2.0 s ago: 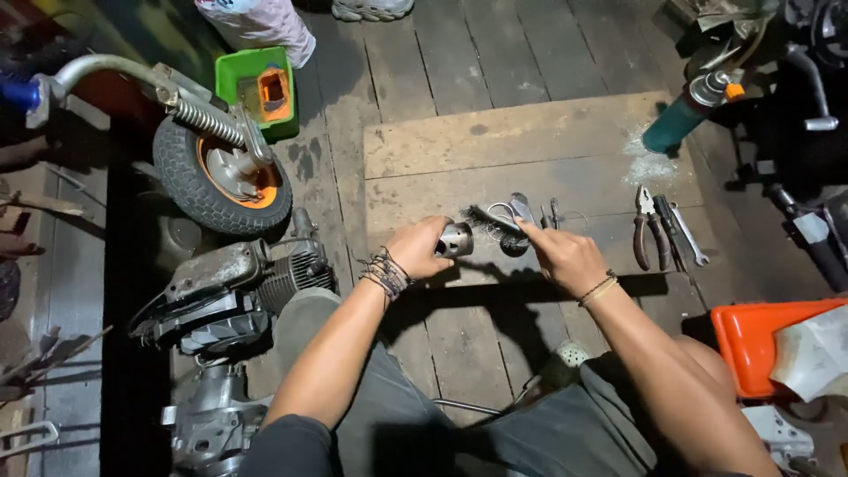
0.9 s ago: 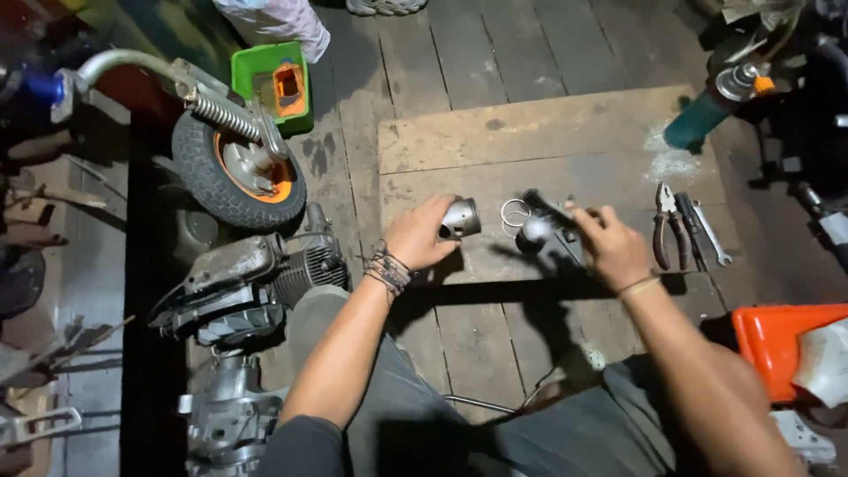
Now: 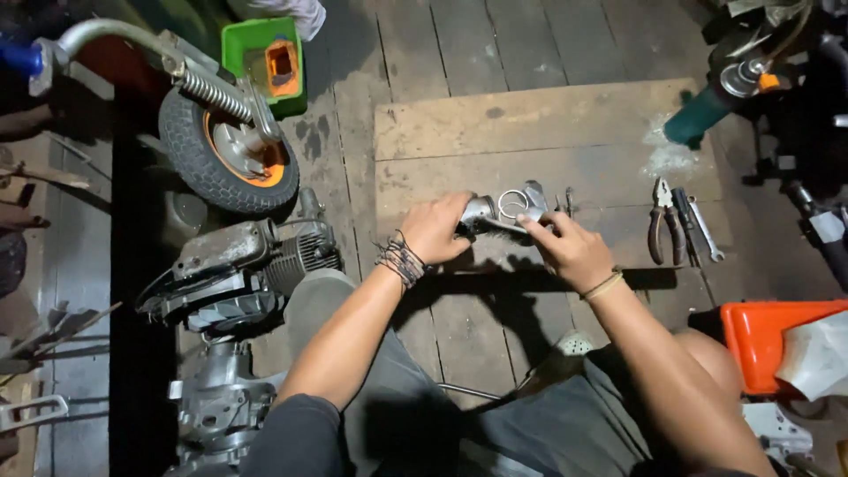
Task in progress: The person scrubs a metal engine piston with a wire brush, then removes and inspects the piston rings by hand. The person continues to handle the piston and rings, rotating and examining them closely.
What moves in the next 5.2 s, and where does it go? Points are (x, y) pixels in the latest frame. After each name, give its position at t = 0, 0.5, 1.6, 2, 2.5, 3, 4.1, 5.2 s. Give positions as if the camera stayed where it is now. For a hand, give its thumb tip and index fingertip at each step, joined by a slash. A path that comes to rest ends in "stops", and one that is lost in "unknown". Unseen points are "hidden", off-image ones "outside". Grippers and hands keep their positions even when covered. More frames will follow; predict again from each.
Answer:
metal engine piston: (476, 213) (477, 219) (485, 202) (486, 198) (488, 198) (485, 202) stops
wire brush with red handle: (506, 227) (548, 189) (518, 177) (529, 168) (545, 164) (517, 196) (525, 178) (514, 188)
left hand: (467, 243)/(471, 200) (476, 245)/(472, 203) (497, 224)/(477, 185) (492, 226)/(476, 186) (499, 223)/(480, 180) (500, 223)/(481, 181) (496, 217)/(475, 175) (492, 222)/(476, 177)
right hand: (541, 237)/(524, 221) (570, 210)/(562, 191) (539, 205)/(533, 183) (546, 196)/(543, 175) (566, 189)/(559, 169) (541, 216)/(536, 193) (547, 203)/(539, 181) (542, 208)/(534, 184)

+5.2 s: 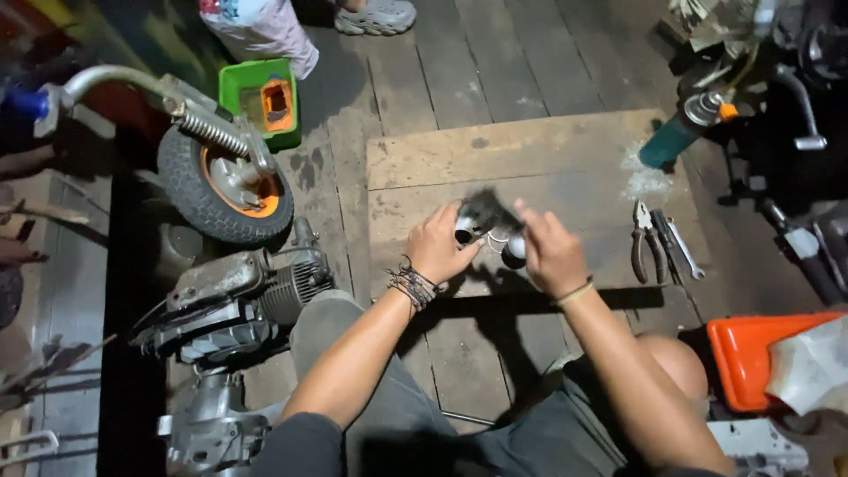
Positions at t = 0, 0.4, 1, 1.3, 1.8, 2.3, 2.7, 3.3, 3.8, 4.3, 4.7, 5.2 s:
wire brush with red handle: (500, 213) (497, 221) (539, 179) (526, 188) (525, 195) (487, 221) (491, 222) (548, 176) (538, 181) (554, 180) (537, 180) (535, 177)
left hand: (481, 246)/(464, 205) (482, 247)/(466, 213) (486, 236)/(462, 208) (488, 243)/(466, 211) (485, 252)/(466, 221) (484, 247)/(466, 231) (484, 253)/(466, 228) (487, 257)/(472, 215) (482, 244)/(463, 202) (472, 228)/(462, 207) (457, 207)/(463, 204) (468, 215)/(468, 211)
right hand: (527, 231)/(519, 210) (527, 237)/(517, 213) (557, 205)/(551, 181) (547, 213)/(541, 189) (550, 219)/(541, 194) (515, 240)/(503, 219) (515, 240)/(507, 218) (565, 202)/(563, 182) (561, 207)/(553, 193) (566, 205)/(560, 190) (556, 203)/(551, 187) (557, 201)/(553, 187)

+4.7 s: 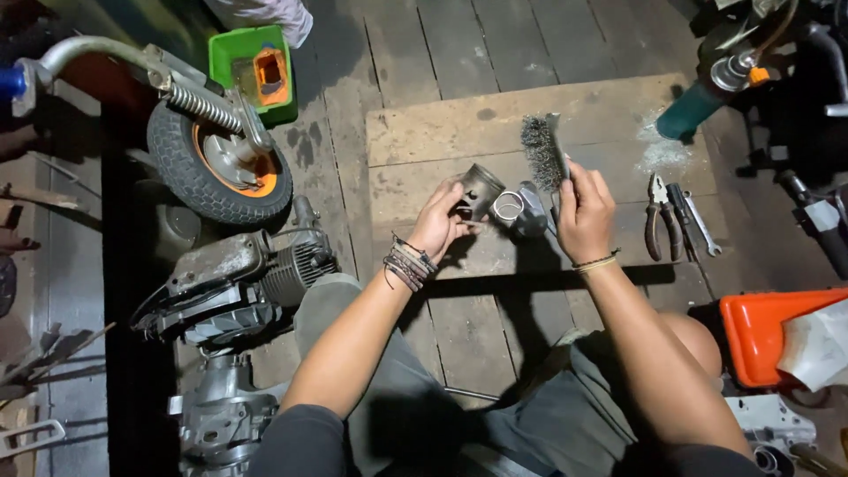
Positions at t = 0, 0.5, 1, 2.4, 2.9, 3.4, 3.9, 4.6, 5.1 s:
wire brush with red handle: (549, 155) (546, 152) (506, 192) (509, 190) (535, 166) (525, 169) (504, 191) (502, 188) (521, 170)
left hand: (462, 185)/(468, 181) (473, 193)/(473, 188) (487, 207)/(469, 189) (496, 208)/(476, 184) (498, 219)/(479, 186) (492, 212)/(472, 185) (496, 211)/(475, 185) (494, 206)/(472, 182) (490, 217)/(472, 180)
right hand: (568, 181)/(564, 163) (569, 178)/(565, 162) (536, 210)/(529, 190) (537, 209)/(528, 190) (554, 190)/(551, 173) (549, 193)/(545, 176) (530, 213)/(524, 192) (532, 208)/(523, 190) (546, 195)/(540, 177)

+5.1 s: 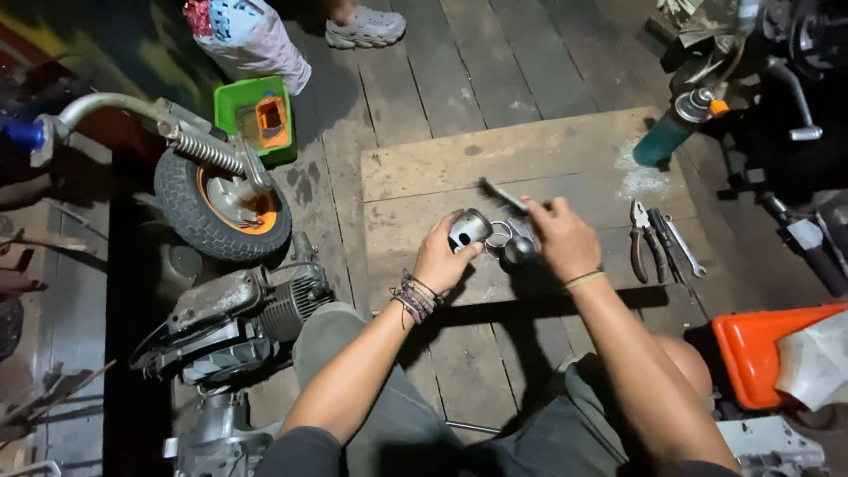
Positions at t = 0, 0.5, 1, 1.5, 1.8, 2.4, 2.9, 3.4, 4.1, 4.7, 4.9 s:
wire brush with red handle: (509, 200) (520, 194) (511, 201) (489, 220) (508, 202) (515, 193) (520, 187) (492, 216) (510, 194) (498, 213) (527, 184)
right hand: (533, 223)/(527, 205) (541, 216)/(535, 199) (534, 222)/(528, 203) (516, 238)/(509, 221) (533, 224)/(527, 209) (540, 221)/(532, 201) (541, 214)/(537, 201) (520, 237)/(515, 221) (532, 219)/(527, 202) (524, 232)/(518, 214) (549, 212)/(545, 193)

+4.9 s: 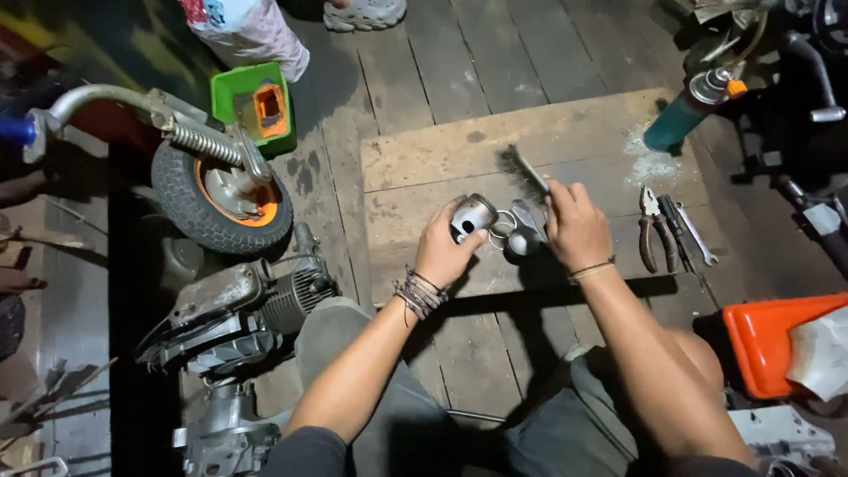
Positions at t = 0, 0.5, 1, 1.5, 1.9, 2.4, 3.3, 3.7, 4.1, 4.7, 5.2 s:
wire brush with red handle: (526, 174) (492, 201) (497, 199) (518, 181) (527, 178) (525, 173) (491, 207) (488, 206) (488, 203) (527, 171) (505, 197)
right hand: (549, 202)/(544, 183) (519, 221)/(514, 204) (521, 221)/(515, 203) (542, 205)/(538, 186) (549, 206)/(547, 188) (550, 200)/(545, 182) (524, 226)/(517, 210) (520, 226)/(513, 208) (520, 223)/(514, 206) (552, 195)/(546, 175) (534, 213)/(527, 196)

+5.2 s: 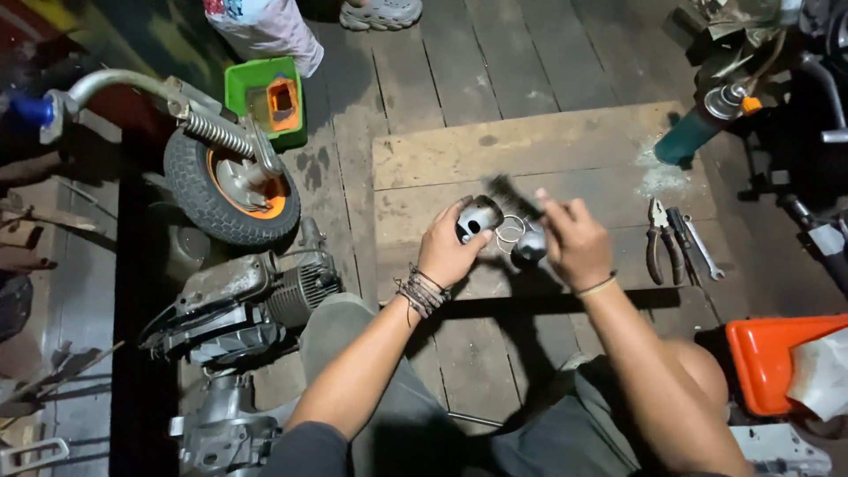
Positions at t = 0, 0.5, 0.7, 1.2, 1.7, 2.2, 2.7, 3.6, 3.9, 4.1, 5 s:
metal engine piston: (478, 219) (484, 220) (491, 219) (467, 203) (456, 197) (466, 198) (466, 202) (504, 212) (512, 214) (513, 215) (507, 211)
wire brush with red handle: (519, 200) (524, 212) (560, 181) (585, 173) (580, 211) (545, 215) (595, 247) stops
small dark metal piston pin: hidden hidden (561, 240) (561, 240) (561, 240) hidden hidden (576, 214) (541, 203) (539, 198) (537, 213)
left hand: (490, 235)/(470, 199) (499, 234)/(481, 194) (501, 242)/(488, 191) (481, 220)/(456, 186) (467, 204)/(433, 183) (478, 199)/(451, 183) (475, 202)/(449, 189) (502, 195)/(493, 184) (503, 197)/(497, 191) (508, 198)/(498, 193) (503, 198)/(500, 186)
right hand: (546, 218)/(540, 201) (552, 227)/(541, 206) (578, 203)/(573, 183) (601, 196)/(600, 181) (600, 233)/(607, 229) (557, 238)/(566, 232) (565, 238)/(568, 234) (581, 228)/(581, 195) (551, 217)/(537, 177) (549, 207)/(531, 173) (523, 203)/(527, 192)

